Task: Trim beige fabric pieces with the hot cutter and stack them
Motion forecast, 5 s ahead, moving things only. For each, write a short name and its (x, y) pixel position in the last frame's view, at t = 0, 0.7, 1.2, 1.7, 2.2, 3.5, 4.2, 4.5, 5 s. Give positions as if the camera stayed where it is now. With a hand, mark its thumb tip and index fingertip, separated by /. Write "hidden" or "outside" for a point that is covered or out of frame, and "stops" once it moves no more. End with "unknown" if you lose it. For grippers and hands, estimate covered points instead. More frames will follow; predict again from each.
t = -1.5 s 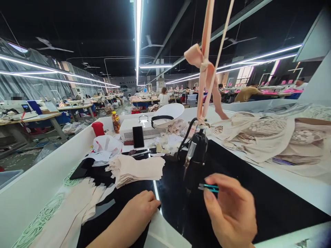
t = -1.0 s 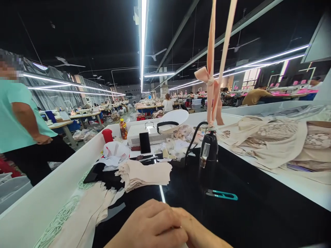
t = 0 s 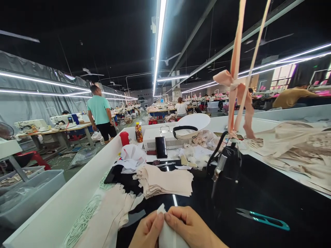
beige fabric piece: (170, 234) (172, 187) (168, 180) stops
beige fabric piece: (106, 217) (106, 217) (106, 217) (106, 217) outside hidden hidden hidden outside
right hand: (162, 214)/(173, 231) (172, 178)/(184, 187) (182, 173)/(180, 172) (176, 199)/(172, 199) (172, 229)/(168, 236) outside outside outside outside

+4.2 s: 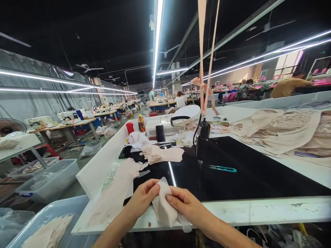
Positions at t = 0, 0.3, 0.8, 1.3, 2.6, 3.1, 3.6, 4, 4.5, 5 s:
black handheld hot cutter: (203, 138) (203, 138) (203, 138) (203, 138) (203, 138) (201, 135) (188, 136) stops
beige fabric piece: (165, 205) (164, 204) (164, 205) (177, 194) (195, 196) (193, 189) (190, 188) (191, 191) (191, 192) (191, 194)
left hand: (163, 185)/(163, 193) (163, 185)/(157, 196) (166, 178)/(163, 189) (183, 174)/(180, 187) (192, 193)/(192, 187) (198, 191)/(191, 182) (192, 192)/(189, 185) (189, 195)/(188, 187) (191, 197)/(189, 188) (191, 199)/(189, 188)
right hand: (164, 196)/(158, 204) (164, 199)/(160, 205) (185, 215)/(180, 213) (185, 213)/(176, 210) (214, 187)/(213, 186) (194, 143)/(200, 139) (180, 146)/(186, 143) stops

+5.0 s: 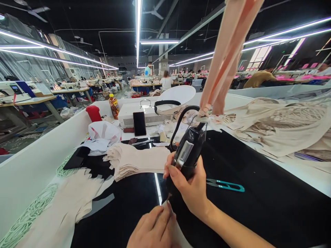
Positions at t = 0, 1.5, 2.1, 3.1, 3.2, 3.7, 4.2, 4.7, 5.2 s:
black handheld hot cutter: (188, 153) (201, 155) (265, 194) (265, 198) stops
beige fabric piece: (177, 236) (174, 239) (149, 223) (144, 225) stops
left hand: (176, 237)/(173, 213) (168, 225)/(166, 204) outside/(193, 236) (194, 228)/(196, 239) (193, 226)/(195, 240) (193, 228)/(198, 242) (194, 227)/(198, 241) (195, 234)/(197, 239) (196, 228)/(194, 239)
right hand: (165, 165)/(177, 160) (179, 163)/(188, 158) (236, 205)/(232, 173) (236, 209)/(233, 178) (237, 208)/(234, 178) (231, 208)/(231, 178) (234, 206)/(233, 175) (230, 209)/(233, 179) (231, 209)/(234, 179)

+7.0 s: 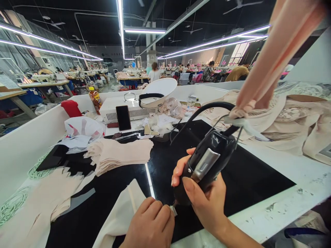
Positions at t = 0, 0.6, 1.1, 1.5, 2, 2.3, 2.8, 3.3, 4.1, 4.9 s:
black handheld hot cutter: (206, 164) (204, 167) (204, 169) (206, 170) (210, 170) (211, 170) (200, 161) (189, 165) (196, 165) (206, 173)
beige fabric piece: (125, 210) (123, 208) (123, 209) (125, 204) stops
left hand: (167, 211)/(172, 215) (165, 211)/(169, 215) (167, 211)/(168, 215) (156, 213)/(160, 215) (156, 213)/(160, 215) (156, 215)/(160, 217) stops
right hand: (178, 172)/(190, 162) (184, 179)/(188, 159) (179, 175)/(189, 165) (185, 179)/(191, 161) (188, 180)/(192, 159) (189, 178)/(193, 158) (180, 169)/(185, 152) (169, 174)/(176, 156) (177, 170)/(184, 155) (184, 183)/(188, 161)

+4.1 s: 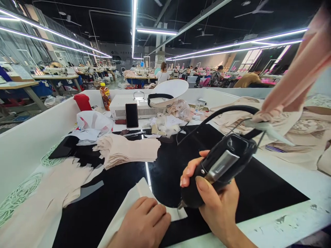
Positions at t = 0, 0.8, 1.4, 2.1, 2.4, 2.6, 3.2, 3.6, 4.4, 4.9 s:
black handheld hot cutter: (218, 169) (234, 179) (231, 179) (217, 152) (211, 148) (210, 149) (200, 153) (199, 153) (198, 167) (197, 168)
beige fabric piece: (133, 200) (133, 201) (133, 200) (157, 202) (158, 206) (157, 217) (150, 219) (151, 220) (148, 226) (147, 227)
left hand: (167, 217)/(168, 219) (166, 216)/(170, 218) (167, 217)/(169, 218) (144, 208)/(152, 213) (147, 216)/(149, 226) (159, 213)/(164, 199) (166, 228)/(167, 200) (165, 229)/(171, 200) (165, 221)/(180, 185) (168, 222)/(179, 191)
right hand: (198, 172)/(203, 158) (209, 187)/(209, 164) (206, 185)/(208, 164) (195, 155)/(204, 153) (190, 152)/(198, 151) (189, 153)/(198, 152) (179, 160)/(189, 156) (178, 161)/(190, 159) (174, 177)/(186, 170) (173, 178)/(183, 173)

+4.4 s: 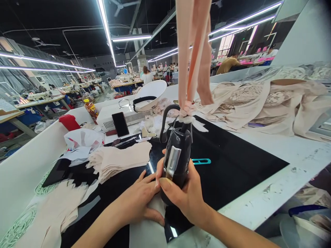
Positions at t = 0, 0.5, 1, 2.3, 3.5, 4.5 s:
black handheld hot cutter: (176, 162) (175, 163) (175, 163) (178, 157) (183, 160) (150, 148)
beige fabric piece: (150, 229) (149, 231) (149, 232) (157, 214) (156, 211) (157, 211)
left hand: (166, 221)/(175, 182) (168, 221)/(174, 187) (164, 221)/(166, 188) (143, 198)/(152, 195) (142, 204)/(149, 196) (141, 204)/(150, 196)
right hand: (156, 177)/(166, 168) (155, 178)/(164, 171) (153, 179)/(166, 170) (162, 169)/(167, 157) (165, 171)/(171, 154) (133, 158)/(142, 152)

